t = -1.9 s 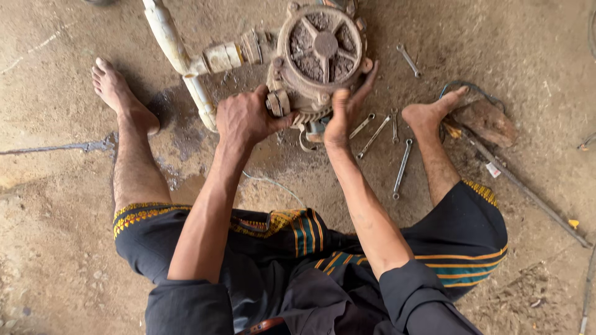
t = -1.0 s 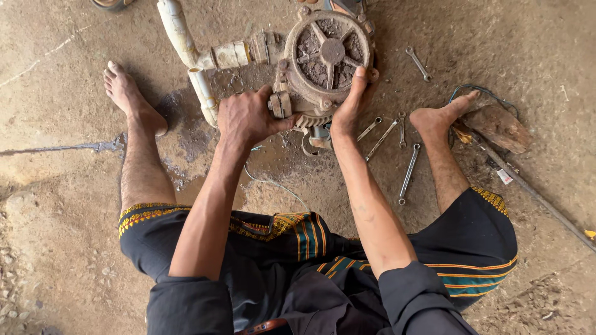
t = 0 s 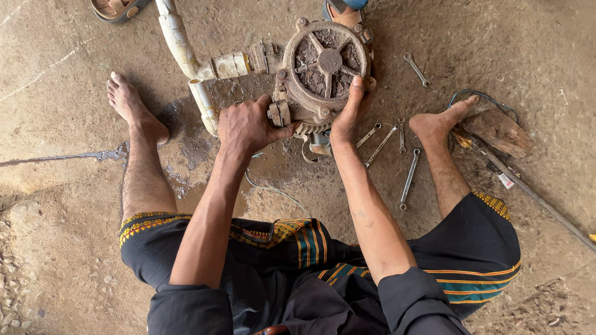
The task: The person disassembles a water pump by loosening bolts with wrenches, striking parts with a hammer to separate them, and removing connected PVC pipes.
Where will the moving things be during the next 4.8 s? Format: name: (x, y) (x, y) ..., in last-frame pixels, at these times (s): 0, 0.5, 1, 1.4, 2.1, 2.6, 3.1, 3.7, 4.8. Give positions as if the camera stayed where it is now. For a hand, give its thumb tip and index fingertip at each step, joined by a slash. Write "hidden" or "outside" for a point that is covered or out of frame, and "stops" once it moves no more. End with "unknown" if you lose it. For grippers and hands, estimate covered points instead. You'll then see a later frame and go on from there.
rusty water pump with white PVC pipes: (323, 77) (320, 79) (313, 81) (316, 81) (316, 79) (315, 76) (320, 77) (317, 80) (295, 60)
left hand: (301, 135)/(266, 110) (294, 136)/(261, 112) (293, 138)/(260, 116) (294, 137)/(262, 106) (298, 134)/(263, 111) (298, 133)/(263, 110) (297, 137)/(264, 105) (293, 134)/(262, 104) (276, 116)/(242, 98)
right hand: (359, 82)/(378, 82) (354, 82)/(369, 75) (347, 78)/(357, 68) (349, 79)/(365, 73) (350, 80)/(363, 69) (351, 79)/(366, 67) (352, 82)/(369, 71) (350, 92)/(371, 80) (337, 128)/(350, 120)

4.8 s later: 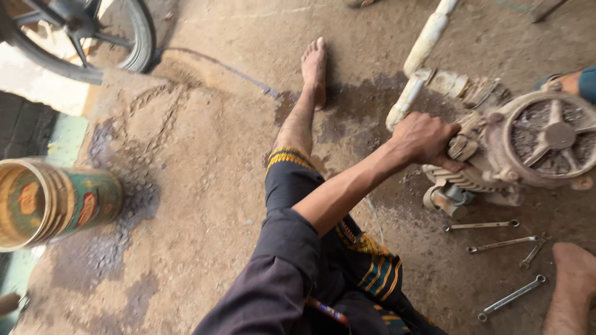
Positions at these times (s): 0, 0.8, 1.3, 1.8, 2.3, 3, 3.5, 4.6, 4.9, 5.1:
rusty water pump with white PVC pipes: (531, 149) (544, 139) (526, 138) (537, 129) (519, 163) (527, 173) (524, 170) (528, 173) (531, 174) (534, 175)
left hand: (464, 179)/(440, 142) (469, 185)/(446, 149) (460, 177)/(431, 146) (462, 179)/(451, 132) (461, 197)/(440, 160) (467, 205)/(449, 163) (465, 199)/(455, 155) (469, 200)/(461, 154) (469, 200)/(460, 154) (466, 198)/(450, 156)
right hand: (479, 225)/(500, 228) (535, 63)/(546, 52) (562, 65)/(576, 55) (579, 166)/outside outside (580, 207)/(574, 196) (571, 209)/(555, 204) (575, 215)/(571, 204) (582, 216)/(579, 201) (585, 220)/(585, 204)

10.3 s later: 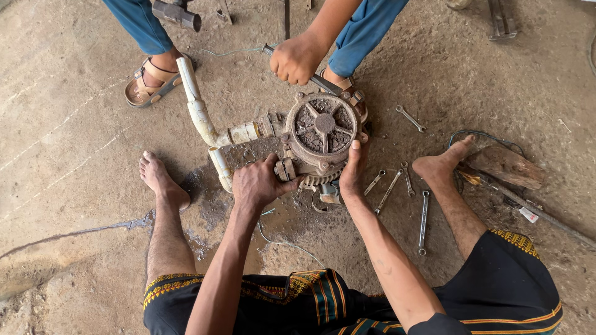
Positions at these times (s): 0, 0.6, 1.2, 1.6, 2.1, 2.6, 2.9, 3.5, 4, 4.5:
rusty water pump with white PVC pipes: (319, 139) (319, 139) (321, 139) (323, 138) (321, 139) (319, 138) (319, 137) (321, 137) (316, 149) (320, 155)
left hand: (304, 188)/(273, 167) (305, 185)/(274, 164) (304, 186)/(274, 164) (303, 187)/(273, 161) (302, 185)/(272, 163) (298, 186)/(272, 158) (299, 188)/(272, 161) (300, 186)/(275, 155) (282, 183)/(266, 150) (281, 185)/(264, 156)
right hand: (359, 146)/(365, 129) (359, 146)/(366, 129) (359, 147)/(366, 130) (360, 149)/(366, 130) (359, 148)/(367, 129) (358, 147)/(364, 127) (358, 147)/(365, 129) (380, 127)/(374, 124) (367, 141)/(351, 143) (355, 141)/(354, 128)

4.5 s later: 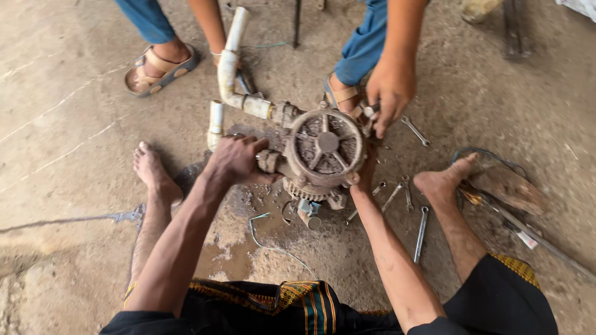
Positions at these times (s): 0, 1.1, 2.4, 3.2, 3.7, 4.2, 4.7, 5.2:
rusty water pump with white PVC pipes: (321, 156) (300, 158) stops
steel chisel: (372, 114) (372, 114) (283, 217) (288, 238) (285, 236) (265, 254) (306, 289) (316, 292)
metal-handled sledge hammer: (251, 94) (251, 94) (251, 94) (251, 94) (315, 166) (290, 258) (319, 288) (323, 291)
left hand: (279, 183)/(264, 153) (322, 232)/(288, 198) (257, 206)/(279, 208) (265, 207)/(281, 226) (289, 219)/(299, 219) (285, 331)/(280, 212) (324, 294)/(310, 263) (326, 300)/(319, 269)
right hand: (357, 145)/(357, 133) (377, 204)/(377, 196) (288, 232)/(293, 241) (310, 87)/(320, 78) (277, 106)/(295, 104) (305, 267)/(305, 255) (344, 194)/(348, 182) (336, 173)/(342, 169)

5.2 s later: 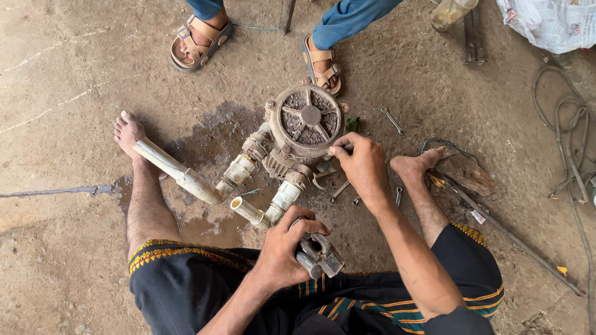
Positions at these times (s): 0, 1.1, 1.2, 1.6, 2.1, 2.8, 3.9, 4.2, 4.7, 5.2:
steel chisel: (307, 262) (329, 210) (312, 190) (340, 202) (343, 187) (336, 159) (350, 165) (347, 166) (345, 169) (348, 174)
metal-handled sledge hammer: (322, 253) (382, 223) (398, 221) (401, 225) (391, 231) (407, 251) (447, 287) (446, 287) (452, 294) (436, 287)
left hand: (327, 259)/(323, 230) (341, 221)/(341, 202) (337, 204)/(334, 205) (366, 221)/(361, 216) (363, 204)/(368, 194) (354, 175)/(355, 166) (375, 177)/(372, 168) (370, 183)/(366, 170) (367, 182)/(364, 173) (371, 189)/(367, 180)
right hand: (331, 148)/(337, 146) (353, 235)/(355, 238) (362, 234)/(365, 246) (366, 236)/(368, 252) (360, 242)/(362, 258) (372, 246)/(373, 247) (395, 267)/(396, 263) (394, 265)/(397, 276) (401, 271)/(403, 276) (389, 272)/(389, 271)

